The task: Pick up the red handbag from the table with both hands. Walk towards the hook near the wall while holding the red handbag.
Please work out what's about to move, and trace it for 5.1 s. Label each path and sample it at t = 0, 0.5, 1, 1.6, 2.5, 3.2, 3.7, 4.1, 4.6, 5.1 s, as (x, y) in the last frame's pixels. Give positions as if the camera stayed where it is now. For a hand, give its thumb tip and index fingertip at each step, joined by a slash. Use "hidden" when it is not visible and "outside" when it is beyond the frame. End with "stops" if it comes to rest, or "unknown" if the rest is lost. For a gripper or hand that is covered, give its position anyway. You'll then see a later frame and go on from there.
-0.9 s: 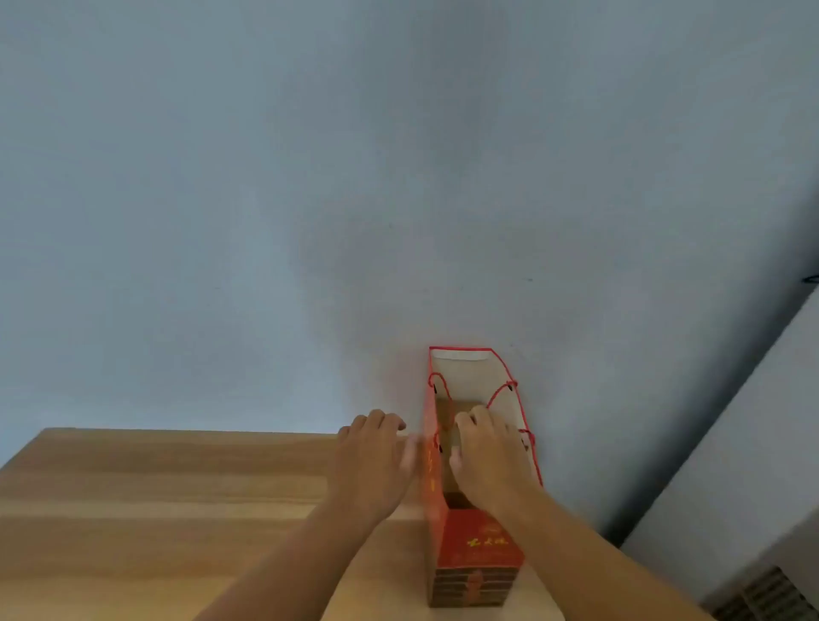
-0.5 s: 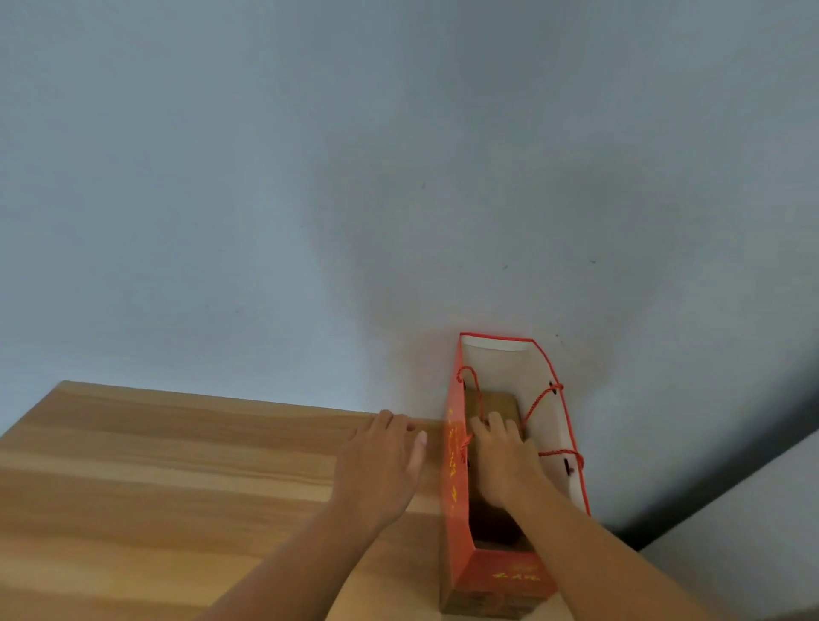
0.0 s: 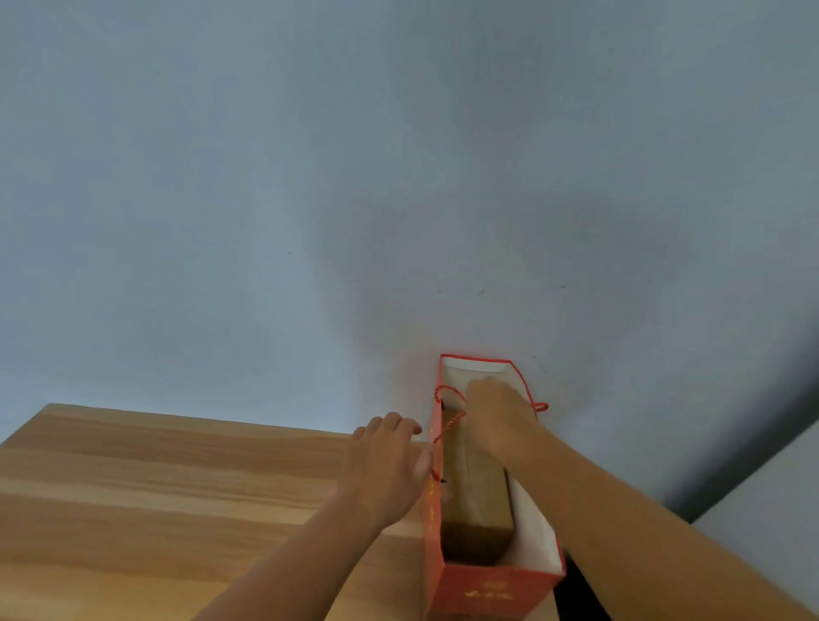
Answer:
red paper gift bag with rope handles: (489, 512) (462, 510) (402, 548) outside hidden hidden hidden hidden outside outside
left hand: (437, 439)/(424, 424) (490, 396)/(485, 412) (369, 399)/(378, 389) outside unknown
right hand: (479, 410)/(476, 406) (468, 373)/(479, 361) (416, 383)/(420, 386) (9, 549)/(49, 556) unknown

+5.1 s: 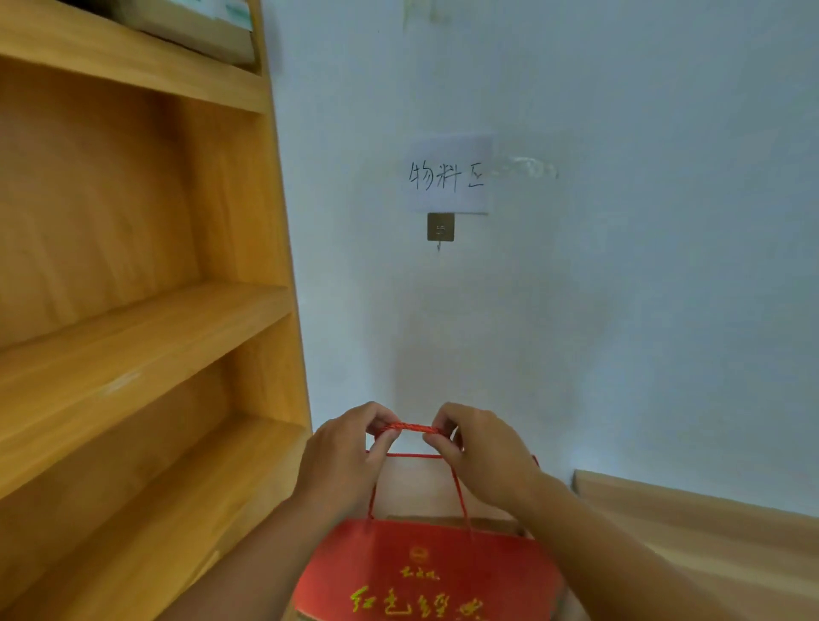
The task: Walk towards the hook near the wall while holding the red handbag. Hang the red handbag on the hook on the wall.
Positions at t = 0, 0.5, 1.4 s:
red paper gift bag with rope handles: (425, 557) (427, 440) (417, 315)
left hand: (395, 428)/(396, 426) (411, 342)/(415, 337) (429, 241)/(428, 238)
right hand: (426, 432)/(434, 437) (445, 341)/(442, 345) (444, 243)/(447, 240)

